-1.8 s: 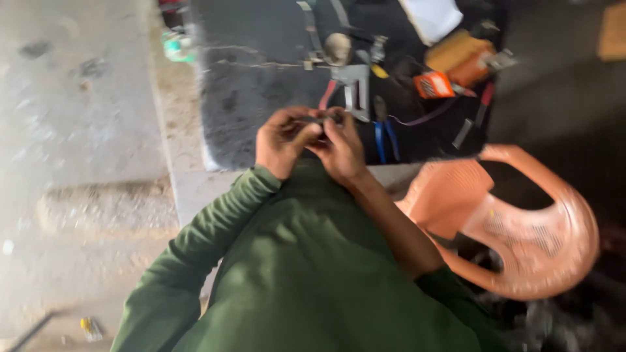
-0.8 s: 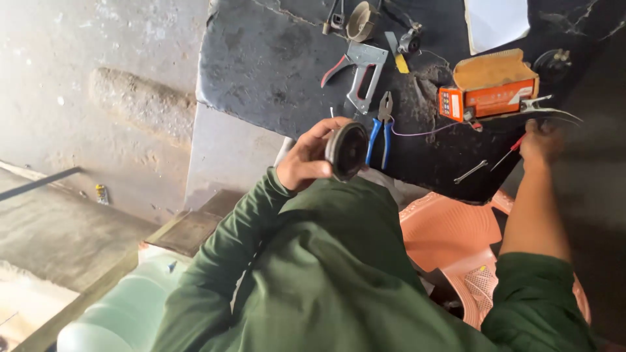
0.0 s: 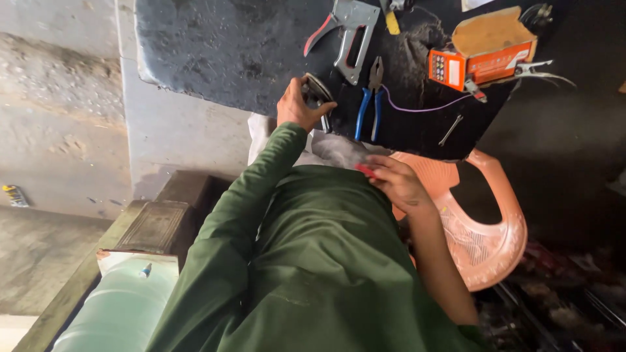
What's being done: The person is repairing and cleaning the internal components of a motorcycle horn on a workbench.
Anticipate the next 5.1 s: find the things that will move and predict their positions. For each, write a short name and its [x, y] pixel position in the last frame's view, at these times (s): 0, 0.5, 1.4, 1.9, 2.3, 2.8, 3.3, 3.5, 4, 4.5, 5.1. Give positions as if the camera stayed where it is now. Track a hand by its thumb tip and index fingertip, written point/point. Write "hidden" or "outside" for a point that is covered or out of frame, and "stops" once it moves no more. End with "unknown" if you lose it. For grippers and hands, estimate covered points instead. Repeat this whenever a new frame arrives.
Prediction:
round horn housing cup with rusty interior: [313, 93] [312, 93] [307, 102] [300, 102] [299, 124] [308, 151] [322, 165] [317, 165] [315, 159] [317, 158] [274, 137]
horn diaphragm disc with centre stud: [320, 89] [318, 90] [317, 99] [308, 98] [309, 120] [327, 153] [340, 170] [345, 167] [344, 161] [344, 161] [368, 166]
small red-handled screwdriver: [362, 169] [307, 137] [308, 81] [338, 77] [391, 85] stops
left hand: [332, 106]/[303, 79] [324, 112]/[306, 74] [315, 121]/[308, 88] [312, 119]/[297, 85] [311, 151]/[295, 112] [312, 176]/[316, 133] [313, 190]/[347, 147] [313, 194]/[338, 149] [315, 185]/[337, 138] [316, 189]/[336, 139] [288, 155]/[277, 106]
right hand: [376, 171]/[367, 159] [325, 150]/[326, 140] [321, 80]/[319, 77] [346, 86]/[350, 86] [306, 135]/[308, 86] [320, 171]/[327, 124] [324, 202]/[347, 129] [324, 191]/[341, 136] [334, 179]/[342, 127] [342, 178]/[346, 129] [380, 173]/[378, 123]

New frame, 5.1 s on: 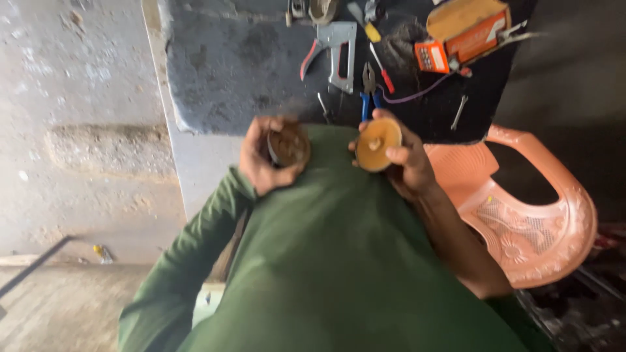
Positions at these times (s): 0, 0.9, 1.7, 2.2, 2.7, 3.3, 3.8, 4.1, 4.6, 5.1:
round horn housing cup with rusty interior: [288, 146] [276, 161] [247, 155] [209, 204] [221, 158] [240, 159] [260, 144] [281, 124] [282, 114] [269, 88]
horn diaphragm disc with centre stud: [378, 145] [353, 117] [328, 109] [320, 107] [348, 140] [334, 143] [334, 139] [349, 146] [329, 120] [309, 120]
left hand: [304, 158]/[283, 119] [223, 189]/[286, 119] [204, 197]/[244, 118] [122, 259]/[213, 146] [215, 232]/[197, 92] [234, 218]/[230, 103] [283, 200]/[237, 109] [298, 158]/[262, 91] [291, 131]/[274, 95] [306, 142]/[290, 111]
right hand: [389, 145]/[374, 105] [373, 100]/[353, 102] [344, 94]/[326, 114] [344, 88]/[311, 102] [398, 179]/[359, 78] [356, 202]/[356, 73] [328, 196]/[362, 79] [371, 188]/[359, 94] [324, 132]/[335, 97] [313, 129]/[314, 107]

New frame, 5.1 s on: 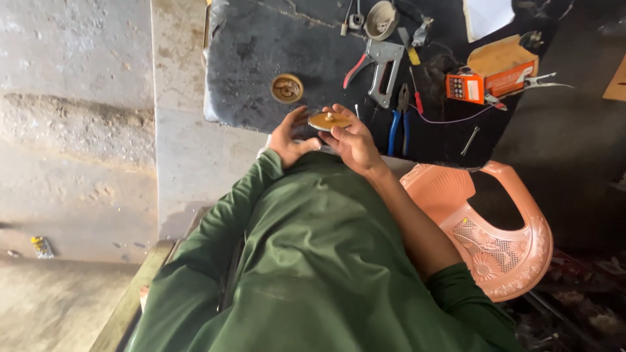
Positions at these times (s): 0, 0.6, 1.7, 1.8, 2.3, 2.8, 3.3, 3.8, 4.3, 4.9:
horn diaphragm disc with centre stud: [330, 120] [320, 130] [328, 138] [329, 136] [328, 142] [331, 137] [319, 119] [317, 124] [310, 130] [313, 130]
small red-handled screwdriver: [417, 95] [417, 95] [409, 131] [371, 148] [390, 101] [402, 93] [414, 85] stops
cutter blade with yellow grip: [410, 48] [410, 48] [410, 48] [410, 48] [410, 48] [404, 45] [332, 114] [303, 124] [291, 128] [296, 138]
left hand: [319, 142]/[303, 108] [289, 114]/[329, 114] [309, 121]/[337, 128] [313, 122]/[340, 130] [311, 127]/[336, 134] [311, 127]/[327, 132] [328, 139]/[301, 109] [331, 134]/[303, 113] [325, 138]/[293, 121] [326, 140]/[296, 122]
right hand: [334, 129]/[335, 107] [398, 117]/[405, 116] [409, 138]/[408, 147] [379, 148]/[375, 143] [389, 105]/[388, 97] [408, 50]/[416, 50] [343, 118]/[345, 120] [322, 120]/[321, 117] [314, 124]/[308, 120] [315, 127]/[309, 125]

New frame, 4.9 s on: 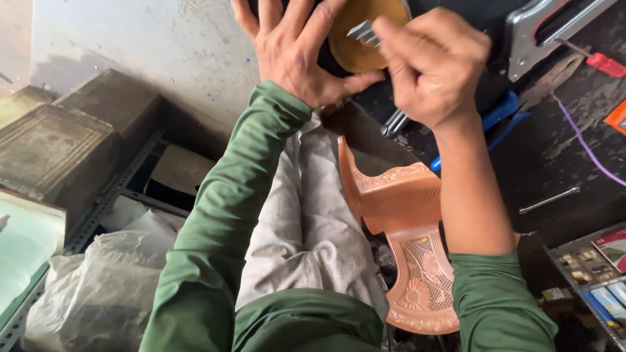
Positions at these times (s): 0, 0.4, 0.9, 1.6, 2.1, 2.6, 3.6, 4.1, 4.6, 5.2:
horn diaphragm disc with centre stud: [369, 34] [371, 36] [373, 44] [372, 50] [373, 51] [375, 47] [370, 47] [362, 47] [366, 51] [347, 13]
cutter blade with yellow grip: [367, 35] [377, 34] [378, 51] [382, 49] [383, 48] [375, 56] [387, 53] [376, 69] [413, 70] [468, 66]
left hand: [378, 74]/outside [375, 73]/outside [384, 81]/[348, 1] [384, 83]/[352, 1] [385, 84]/outside [391, 87]/[360, 2] [376, 91]/outside [378, 88]/outside [370, 97]/outside [377, 69]/[360, 90]
right hand: [384, 32]/[379, 15] [395, 30]/[392, 17] [403, 43]/[397, 32] [394, 46]/[391, 35] [396, 42]/[393, 31] [395, 54]/[386, 42] [409, 53]/[396, 45] [390, 75]/[382, 61] [417, 74]/[422, 65] [465, 72]/[471, 64]

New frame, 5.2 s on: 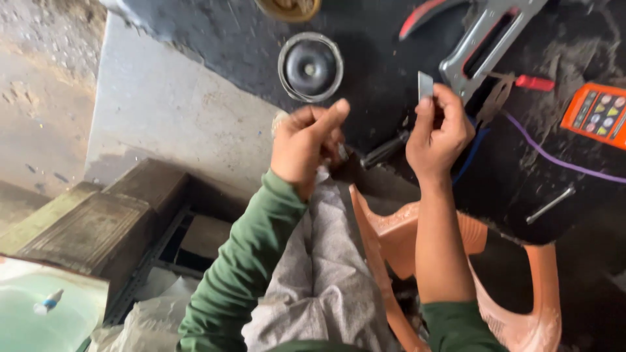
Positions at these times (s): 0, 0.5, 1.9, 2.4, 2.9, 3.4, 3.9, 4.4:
horn diaphragm disc with centre stud: [310, 67] [323, 84] [336, 94] [334, 95] [332, 94] [328, 94] stops
cutter blade with yellow grip: [425, 90] [424, 92] [409, 99] [362, 109] [370, 101] [372, 95] [352, 92] [349, 102]
left hand: [343, 104]/[335, 125] [327, 96]/[303, 57] [351, 136]/[310, 63] [345, 131]/[316, 70] [342, 128]/[314, 66] [331, 133]/[319, 61] stops
right hand: [426, 95]/[430, 88] [423, 97]/[430, 87] [403, 96]/[419, 82] [365, 123]/[370, 101] [375, 112]/[377, 90] [375, 106]/[382, 89] [358, 111]/[358, 95] [351, 107]/[357, 101]

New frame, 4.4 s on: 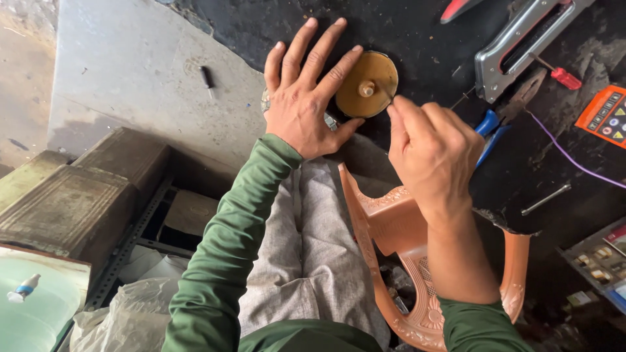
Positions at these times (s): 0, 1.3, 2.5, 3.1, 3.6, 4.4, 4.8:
round horn housing cup with rusty interior: outside outside outside outside [340, 23] [408, 144] [482, 274]
horn diaphragm disc with centre stud: [366, 86] [374, 72] [415, 27] stops
cutter blade with yellow grip: [389, 96] [400, 130] [455, 59] [454, 57] [444, 61] [450, 74] outside
left hand: [355, 124]/[359, 47] [365, 127]/[350, 37] [340, 28]/outside outside [355, 33]/outside [463, 222]/[411, 107] outside/[599, 320]
right hand: [392, 102]/[399, 96] [395, 119]/[399, 111] [463, 71]/[483, 61] [457, 70]/[474, 65] [437, 67]/[465, 59] [447, 79]/[451, 85] outside

